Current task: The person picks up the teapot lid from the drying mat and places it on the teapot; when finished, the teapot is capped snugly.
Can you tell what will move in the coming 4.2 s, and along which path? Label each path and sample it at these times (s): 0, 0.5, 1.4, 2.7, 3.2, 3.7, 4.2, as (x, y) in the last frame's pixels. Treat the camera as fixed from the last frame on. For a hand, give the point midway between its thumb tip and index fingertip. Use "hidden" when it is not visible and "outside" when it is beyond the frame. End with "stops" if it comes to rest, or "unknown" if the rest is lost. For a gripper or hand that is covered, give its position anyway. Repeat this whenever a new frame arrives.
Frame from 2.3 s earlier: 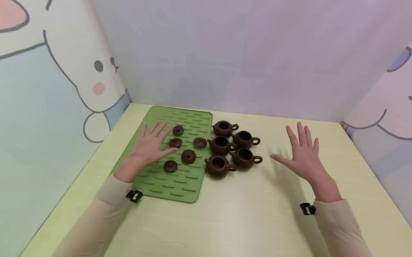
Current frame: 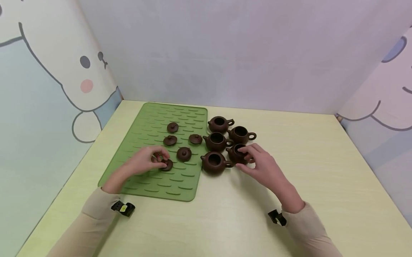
brown clay teapot lid: (166, 165) (166, 164) (170, 158) (187, 151) (195, 152) (202, 152) (209, 155)
left hand: (165, 164) (166, 164) (169, 157) (187, 152) (195, 151) (202, 152) (210, 154)

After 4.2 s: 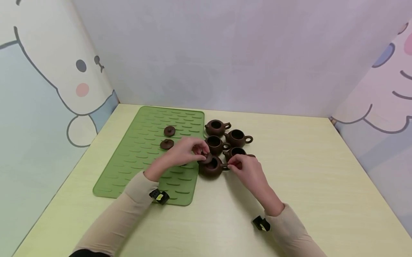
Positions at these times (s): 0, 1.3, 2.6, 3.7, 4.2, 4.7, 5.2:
left hand: (207, 157) (210, 162) (193, 156) (182, 158) stops
right hand: (228, 167) (231, 166) (247, 158) (256, 155) (254, 156) (249, 157) (249, 156)

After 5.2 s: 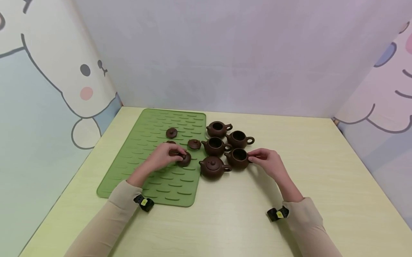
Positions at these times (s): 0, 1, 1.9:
brown clay teapot lid: (184, 158) (193, 151) (209, 147)
left hand: (183, 158) (192, 151) (208, 146)

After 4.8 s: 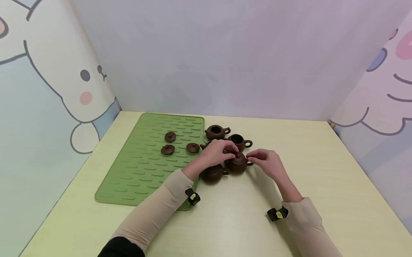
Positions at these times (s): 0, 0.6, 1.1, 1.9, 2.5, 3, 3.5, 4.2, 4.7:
left hand: (237, 155) (230, 148) (219, 144) (204, 139) (187, 140) (179, 141) (172, 142) (167, 146) (167, 146)
right hand: (249, 158) (247, 153) (242, 150) (235, 148) (233, 148) (232, 148) (231, 148) (229, 148) (227, 149)

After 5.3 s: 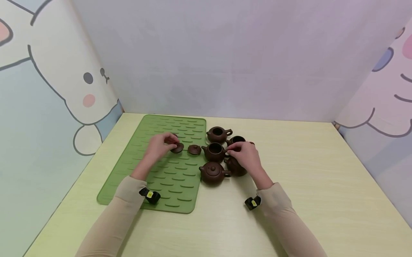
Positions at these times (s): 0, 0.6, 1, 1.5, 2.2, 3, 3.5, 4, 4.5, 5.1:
brown clay teapot lid: (177, 147) (190, 145) (197, 144) (208, 144) (216, 148) stops
left hand: (176, 144) (190, 142) (197, 141) (208, 140) (217, 144) (211, 141) (202, 140) (199, 141) (198, 143) (197, 144)
right hand: (228, 151) (228, 151) (228, 151) (229, 151) (229, 151) (230, 149) (234, 147) (240, 145) (244, 144) (248, 143)

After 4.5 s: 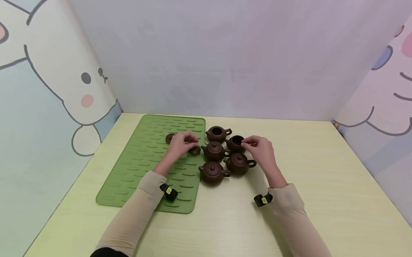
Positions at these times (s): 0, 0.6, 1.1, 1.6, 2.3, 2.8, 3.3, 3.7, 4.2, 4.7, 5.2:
brown clay teapot lid: (194, 150) (194, 150) (194, 149) (193, 141) (205, 135) (220, 134) (234, 136) (239, 140) stops
left hand: (197, 143) (196, 144) (195, 146) (193, 138) (206, 132) (221, 130) (236, 132) (241, 136) (241, 138) (232, 134) (218, 130)
right hand: (243, 144) (247, 142) (253, 140) (249, 143) (248, 143) (248, 143) (248, 143) (248, 143) (248, 143) (249, 139) (247, 132)

